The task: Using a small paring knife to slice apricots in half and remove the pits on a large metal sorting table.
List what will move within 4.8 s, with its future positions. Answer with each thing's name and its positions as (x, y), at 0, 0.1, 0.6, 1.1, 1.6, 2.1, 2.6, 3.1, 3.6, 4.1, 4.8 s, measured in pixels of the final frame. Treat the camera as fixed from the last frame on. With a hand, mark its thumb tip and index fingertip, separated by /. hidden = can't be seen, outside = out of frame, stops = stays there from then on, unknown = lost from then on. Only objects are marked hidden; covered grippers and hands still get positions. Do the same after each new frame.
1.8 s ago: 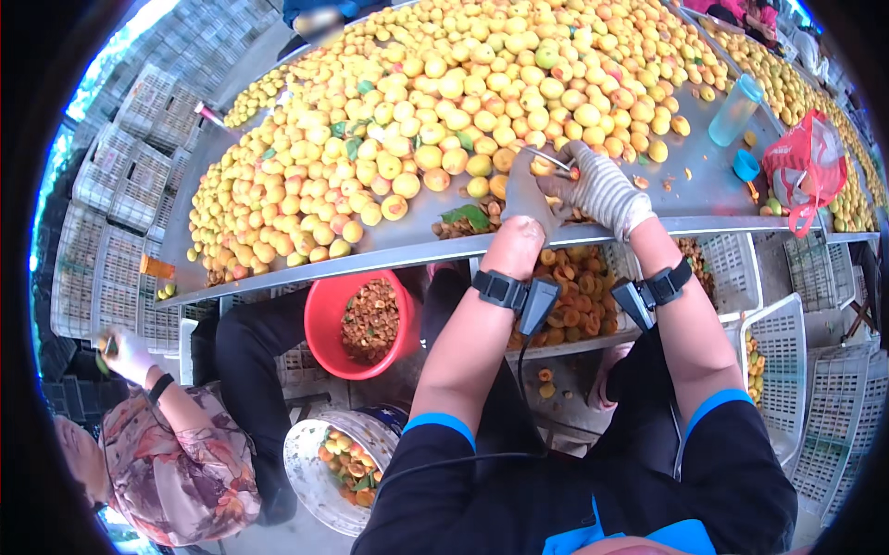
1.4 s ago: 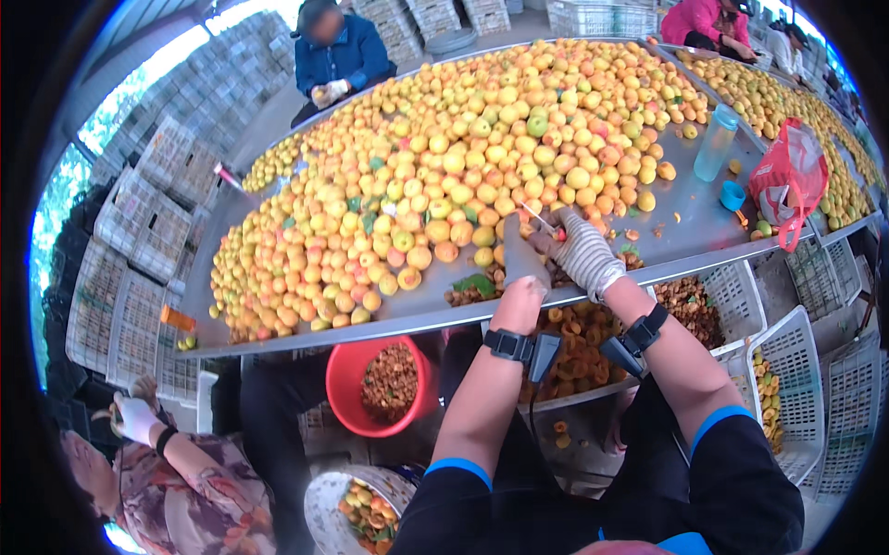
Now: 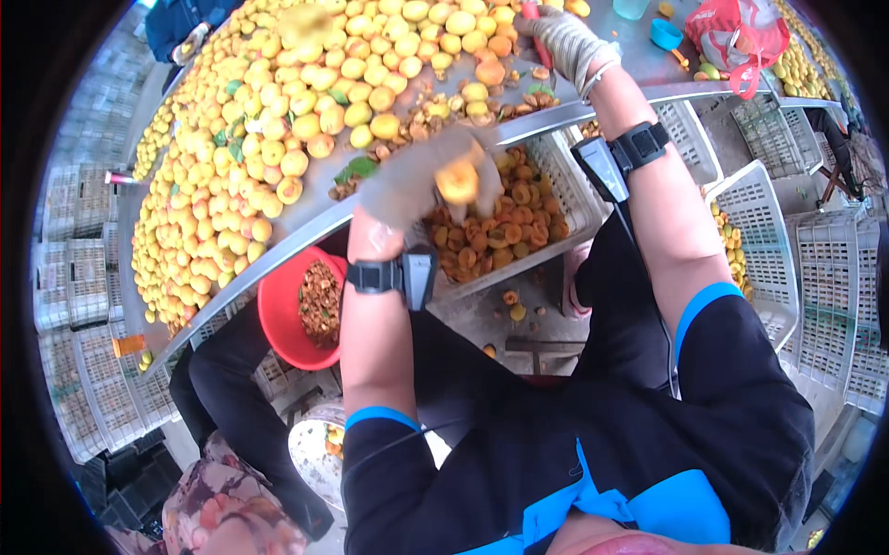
red-handled curved paring knife: (531, 14) (497, 21) (428, 41) (408, 59) (402, 80) (395, 82) (393, 89) (399, 94) (405, 87) (416, 102) (424, 96)
orange apricot: (489, 72) (489, 72) (423, 78) (386, 108) (392, 99) (392, 102) (378, 106) (381, 98) (385, 95) (399, 90) (396, 92)
left hand: (455, 138)/(481, 147) (517, 205)/(521, 201) (386, 81)/(411, 90) (365, 88)/(392, 86) (369, 86)/(400, 74) (366, 92)/(395, 84) (352, 96)/(386, 83) (342, 93)/(387, 71) (350, 87)/(399, 63) (376, 80)/(407, 85) (385, 77)/(392, 79)
right hand: (505, 15)/(509, 22) (498, 41)/(505, 34) (425, 91)/(432, 61) (408, 81)/(417, 94) (410, 89)/(424, 95) (398, 96)/(425, 90) (395, 102)/(408, 116) (405, 111)/(425, 101) (410, 103)/(434, 100) (419, 119)/(436, 110) (421, 105)/(440, 99)

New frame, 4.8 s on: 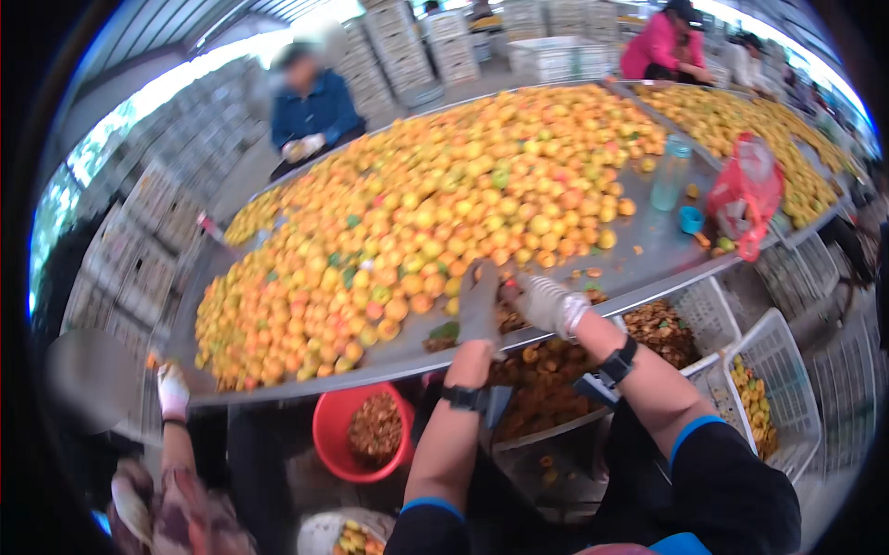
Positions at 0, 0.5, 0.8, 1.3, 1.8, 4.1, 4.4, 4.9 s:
red-handled curved paring knife: (508, 283) (510, 280) (501, 285) (499, 292) (504, 263) (562, 221) (575, 225) (520, 241)
orange apricot: (489, 276) (489, 273) (498, 279) (468, 287) (501, 278) (494, 293) (539, 388) hidden
left hand: (482, 262)/(484, 263) (478, 258)/(484, 264) (476, 259)/(487, 277) (445, 266)/(469, 271) (480, 261)/(501, 263) (494, 279)/(508, 268) (564, 366)/(568, 368) (497, 286)/(501, 286)
right hand: (506, 291)/(519, 287) (508, 291)/(516, 283) (503, 294)/(516, 291) (497, 307)/(505, 306) (492, 286)/(505, 273) (554, 235)/(555, 239) (561, 238)/(566, 233) (517, 261)/(526, 246)

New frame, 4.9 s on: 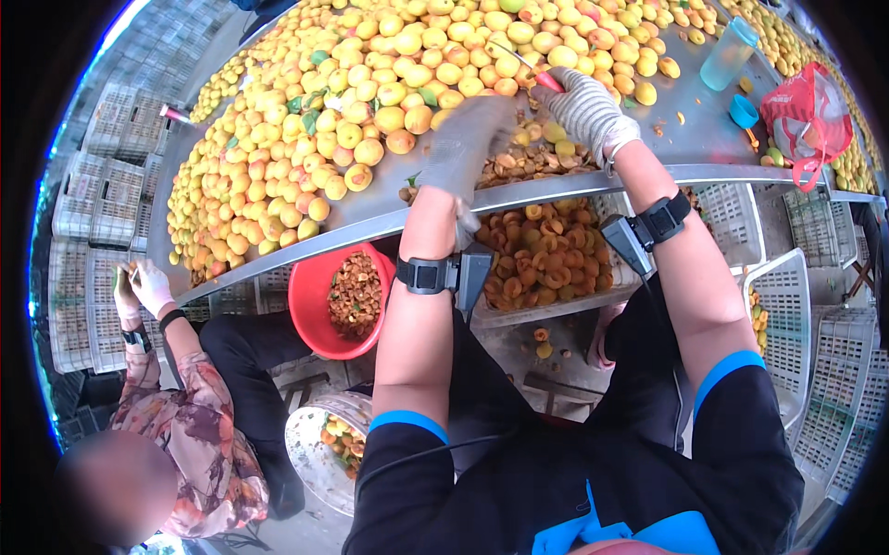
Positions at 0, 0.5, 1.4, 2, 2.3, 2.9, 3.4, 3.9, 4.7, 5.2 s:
red-handled curved paring knife: (536, 74) (518, 69) (513, 105) (506, 109) (509, 103) (502, 118) (501, 132) (509, 124) (517, 110) (502, 118)
yellow apricot: hidden hidden (492, 123) (492, 121) (475, 117) (481, 111) (471, 114) (483, 106) (486, 100) (490, 104)
left hand: (503, 123)/(508, 125) (494, 141)/(473, 126) (466, 100)/(498, 105) (466, 94)/(486, 103) (455, 102)/(474, 101) (445, 97)/(488, 90) (447, 100)/(484, 95) (461, 85)/(490, 96) (499, 84)/(497, 95) (464, 82)/(486, 97)
right hand: (531, 96)/(544, 81) (509, 86)/(521, 78) (522, 121)/(527, 120) (503, 116)/(518, 134) (516, 116)/(515, 140) (509, 132)/(526, 134) (508, 139)/(525, 149) (515, 135)/(535, 141) (513, 121)/(524, 125) (496, 123)/(515, 133)

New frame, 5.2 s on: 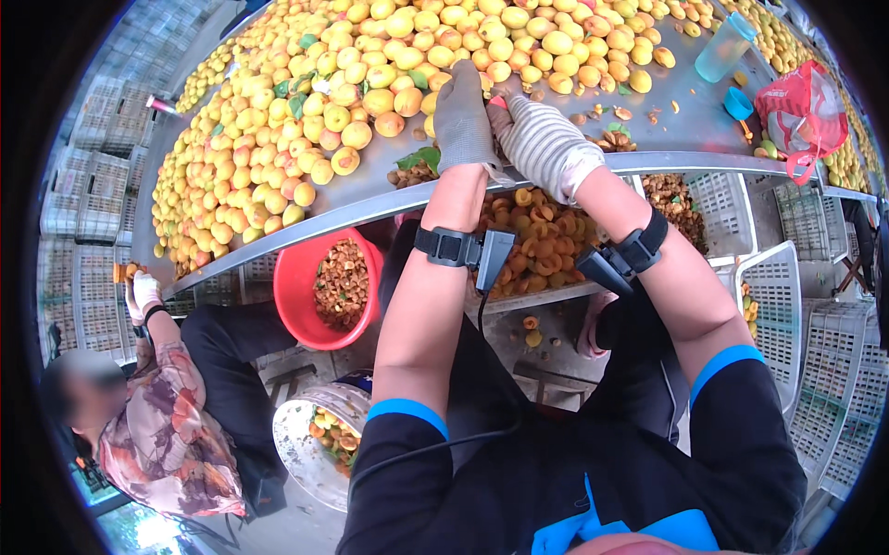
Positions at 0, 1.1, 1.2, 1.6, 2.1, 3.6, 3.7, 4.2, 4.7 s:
red-handled curved paring knife: (495, 100) (493, 80) (487, 101) (526, 49) (500, 68) (555, 42) (615, 27) (535, 69) (493, 75)
yellow apricot: (482, 86) (480, 97) (484, 108) (491, 111) (515, 100) (524, 105) (552, 166) hidden hidden
left hand: (456, 63)/(478, 80) (453, 75)/(485, 77) (448, 78)/(488, 77) (456, 77)/(496, 80) (495, 68)/(524, 85) (530, 105)/(553, 133) (562, 154)/(568, 181) (576, 156)/(591, 174) (481, 79)/(507, 91)
right hand: (489, 105)/(507, 116) (486, 117)/(500, 92) (493, 129)/(496, 102) (504, 74)/(506, 66) (516, 103)/(529, 84) (560, 65)/(567, 58) (602, 43)/(610, 42) (566, 87)/(564, 77) (494, 118)/(502, 89)

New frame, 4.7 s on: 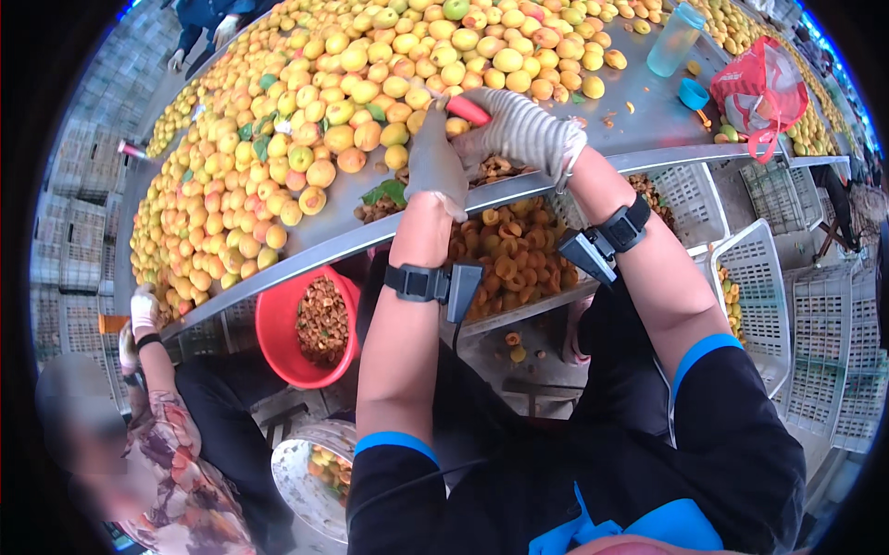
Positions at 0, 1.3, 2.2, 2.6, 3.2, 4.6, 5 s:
red-handled curved paring knife: (446, 101) (456, 112) (461, 120) (455, 136) (448, 133) (451, 131) (461, 86)
blushed orange apricot: (457, 126) (433, 129) (442, 112) (425, 115) (421, 116) (420, 113) (461, 115)
left hand: (435, 106)/(462, 115) (395, 109)/(439, 104) (414, 104)/(456, 104) (402, 99)/(437, 107) (393, 99)/(432, 104) (394, 104)/(427, 105) (456, 101)/(467, 106)
right hand: (450, 145)/(457, 114) (460, 127)/(466, 145) (468, 133)/(489, 142) (462, 150)/(485, 153) (458, 149)/(478, 147) (454, 144)/(476, 163) (449, 120)/(459, 108)

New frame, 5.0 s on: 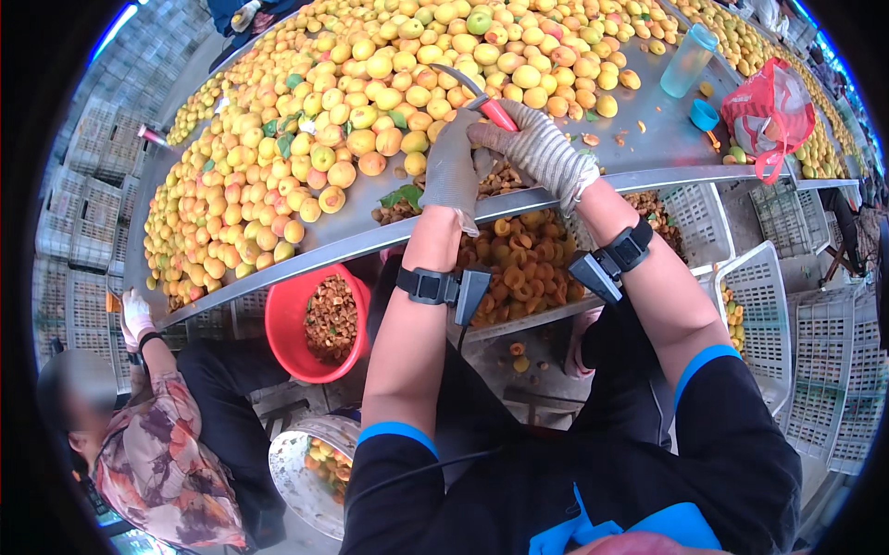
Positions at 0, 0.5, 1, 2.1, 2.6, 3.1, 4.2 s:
red-handled curved paring knife: (481, 100) (471, 97) (464, 102) (467, 117) (487, 111) (507, 101) (539, 113)
blushed orange apricot: (479, 128) (461, 141) (448, 134) (464, 143) hidden hidden hidden
left hand: (476, 113)/(485, 119) (441, 121)/(464, 125) (412, 116)/(443, 111) (451, 118)/(459, 122) (475, 117)/(479, 118) (478, 116)/(491, 113) (527, 144)/(520, 132)
right hand: (468, 131)/(478, 121) (469, 129)/(470, 123) (458, 141)/(461, 129) (465, 151)/(469, 153) (483, 134)/(478, 132) (505, 125)/(497, 115) (538, 146)/(532, 130)

